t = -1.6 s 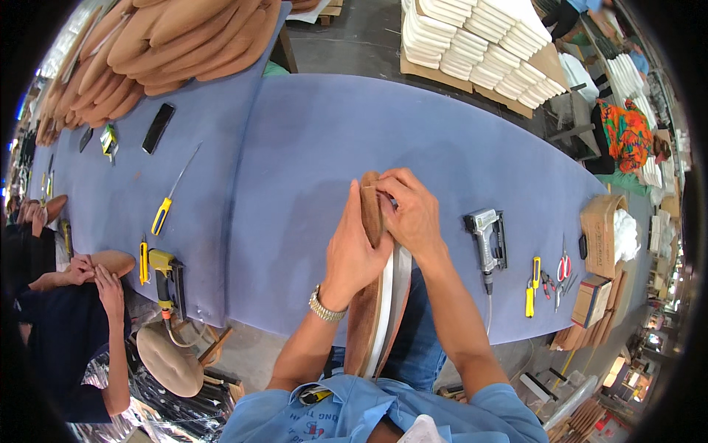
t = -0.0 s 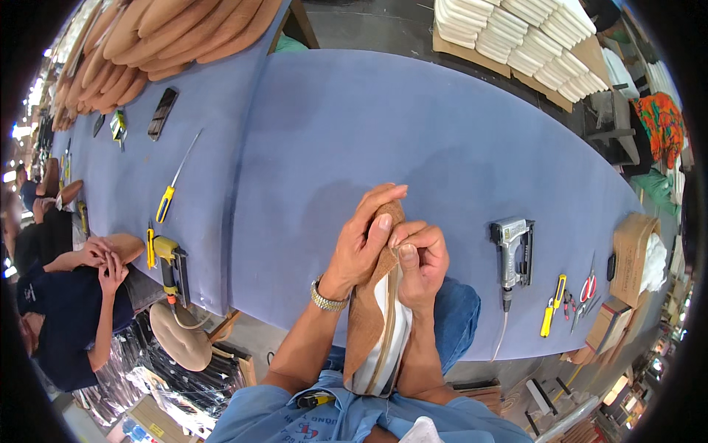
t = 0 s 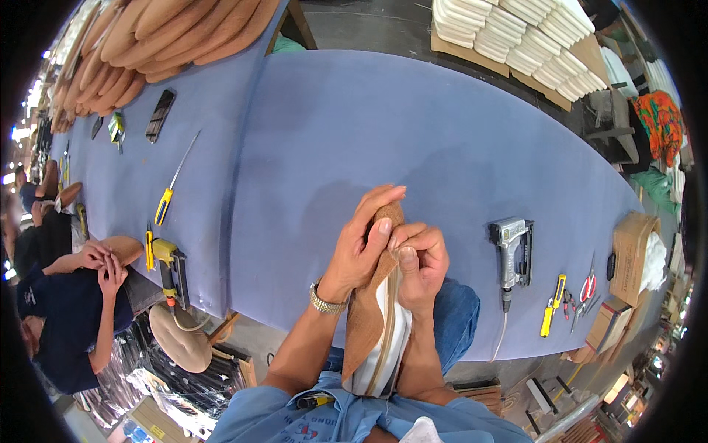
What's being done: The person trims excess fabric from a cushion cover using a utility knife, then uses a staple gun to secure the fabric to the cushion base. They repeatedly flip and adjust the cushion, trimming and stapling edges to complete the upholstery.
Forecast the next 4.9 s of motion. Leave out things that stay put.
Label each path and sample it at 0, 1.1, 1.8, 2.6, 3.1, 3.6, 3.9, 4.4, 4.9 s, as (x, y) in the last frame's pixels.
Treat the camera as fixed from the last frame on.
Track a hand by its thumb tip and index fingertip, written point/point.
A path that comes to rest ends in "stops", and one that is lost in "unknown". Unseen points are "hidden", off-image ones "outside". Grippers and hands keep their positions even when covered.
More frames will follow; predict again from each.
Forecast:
brown fabric cushion: (376, 301) (398, 294) (389, 280) (391, 269) (395, 270) (401, 282) (396, 282) (424, 314) (373, 344)
silver pneumatic staple gun: (511, 250) (494, 268) (448, 242) (456, 240) (465, 251) (461, 239) (494, 250) (508, 299) (508, 299)
left hand: (388, 218)/(399, 192) (412, 239)/(410, 180) (408, 237)/(410, 174) (433, 157)/(431, 200) (446, 163)/(425, 202) (434, 159)/(422, 197) (401, 149)/(412, 178) (536, 217)/(501, 285) (392, 414)/(356, 268)
right hand: (406, 247)/(405, 247) (483, 292)/(482, 223) (452, 287)/(426, 208) (450, 269)/(431, 197) (456, 257)/(436, 197) (456, 264)/(438, 194) (482, 263)/(493, 217) (512, 226)/(490, 177) (534, 293)/(468, 194)

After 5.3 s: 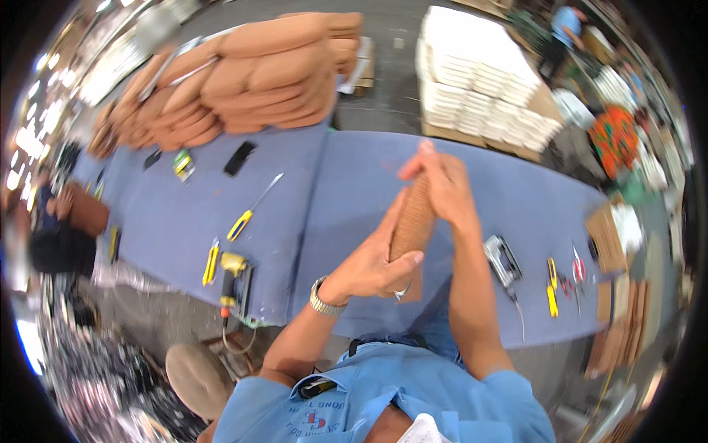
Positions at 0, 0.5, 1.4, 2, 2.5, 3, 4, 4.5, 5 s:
brown fabric cushion: (412, 227) (364, 252) (399, 238) (442, 190) (454, 223) (464, 212) (360, 268) (365, 300) (381, 266)
left hand: (422, 259)/(405, 191) (339, 292)/(332, 232) (414, 220)/(370, 217) (469, 124)/(434, 138) (481, 173)/(465, 166) (468, 228)/(447, 192) (315, 304)/(298, 272) (333, 352)/(314, 323) (350, 324)/(337, 306)
right hand: (425, 145)/(408, 172) (413, 182)/(399, 199) (450, 200)/(439, 208) (490, 274)/(500, 263) (498, 158)/(490, 141) (482, 130)/(457, 152) (422, 194)/(411, 208) (434, 207)/(417, 221) (432, 238)/(432, 239)

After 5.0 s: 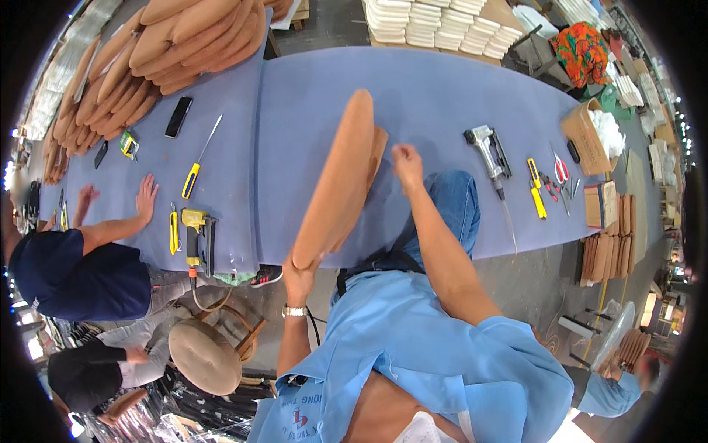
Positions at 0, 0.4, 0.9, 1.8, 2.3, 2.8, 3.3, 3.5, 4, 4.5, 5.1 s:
brown fabric cushion: (341, 183) (340, 183) (350, 180) (353, 164) (357, 178) (358, 174) (346, 180) (333, 187) (395, 174) (385, 165) (364, 160)
left hand: (323, 254)/(305, 238) (330, 260)/(316, 248) (349, 240)/(320, 215) (353, 184)/(316, 160) (357, 247)/(322, 225) (361, 242)/(325, 212) (341, 239)/(316, 220) (310, 245)/(304, 240) (336, 213)/(357, 209) (329, 212)/(345, 209) (311, 223)/(313, 216)
right hand: (390, 143)/(391, 145) (375, 174)/(380, 176) (374, 134)/(377, 150) (377, 136)/(376, 155) (381, 148)/(380, 162) (382, 179)/(374, 192) (376, 175)/(374, 186) (374, 167)/(368, 175) (369, 148)/(371, 150) (362, 219)/(361, 206) (338, 233)/(339, 223)

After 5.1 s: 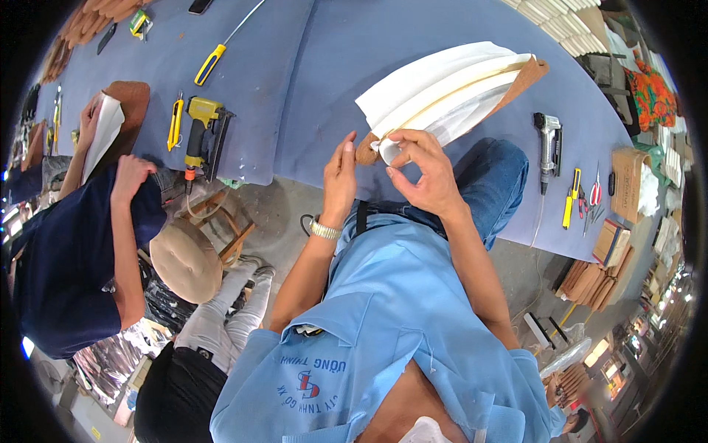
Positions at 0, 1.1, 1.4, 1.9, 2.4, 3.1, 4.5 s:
brown fabric cushion: (445, 97) (439, 96) (442, 94) (455, 107) (452, 103) (445, 103) (451, 105)
left hand: (354, 144)/(355, 134) (392, 162)/(379, 133) (392, 168)/(380, 138) (396, 178)/(399, 148) (388, 173)/(391, 145) (383, 169)/(365, 145) (396, 175)/(379, 139)
right hand: (391, 170)/(399, 161) (394, 152)/(401, 148) (399, 156)/(406, 152) (403, 167)/(412, 171) (400, 164)/(405, 168) (388, 164)/(393, 167) (515, 151)/(518, 150)

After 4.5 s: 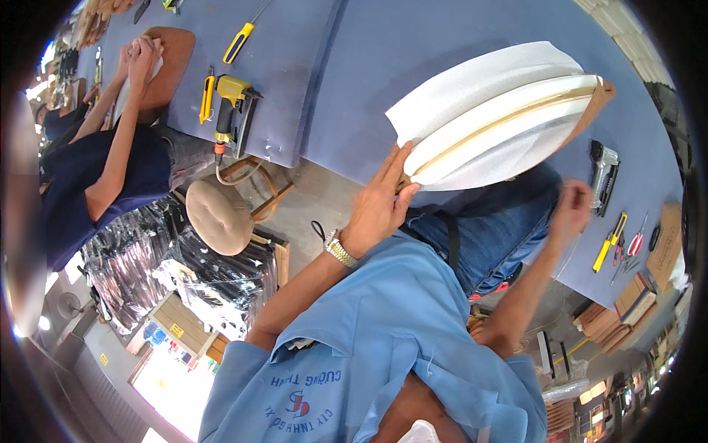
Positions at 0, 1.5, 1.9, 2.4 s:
silver pneumatic staple gun: (603, 177) (428, 248) (421, 243) (432, 237)
left hand: (416, 186)/(406, 143) (424, 198)/(416, 150) (424, 201)/(415, 151) (418, 196)/(411, 148)
right hand: (561, 183)/(566, 183) (417, 269)/(435, 228) (417, 254)/(431, 220) (417, 249)/(434, 212)

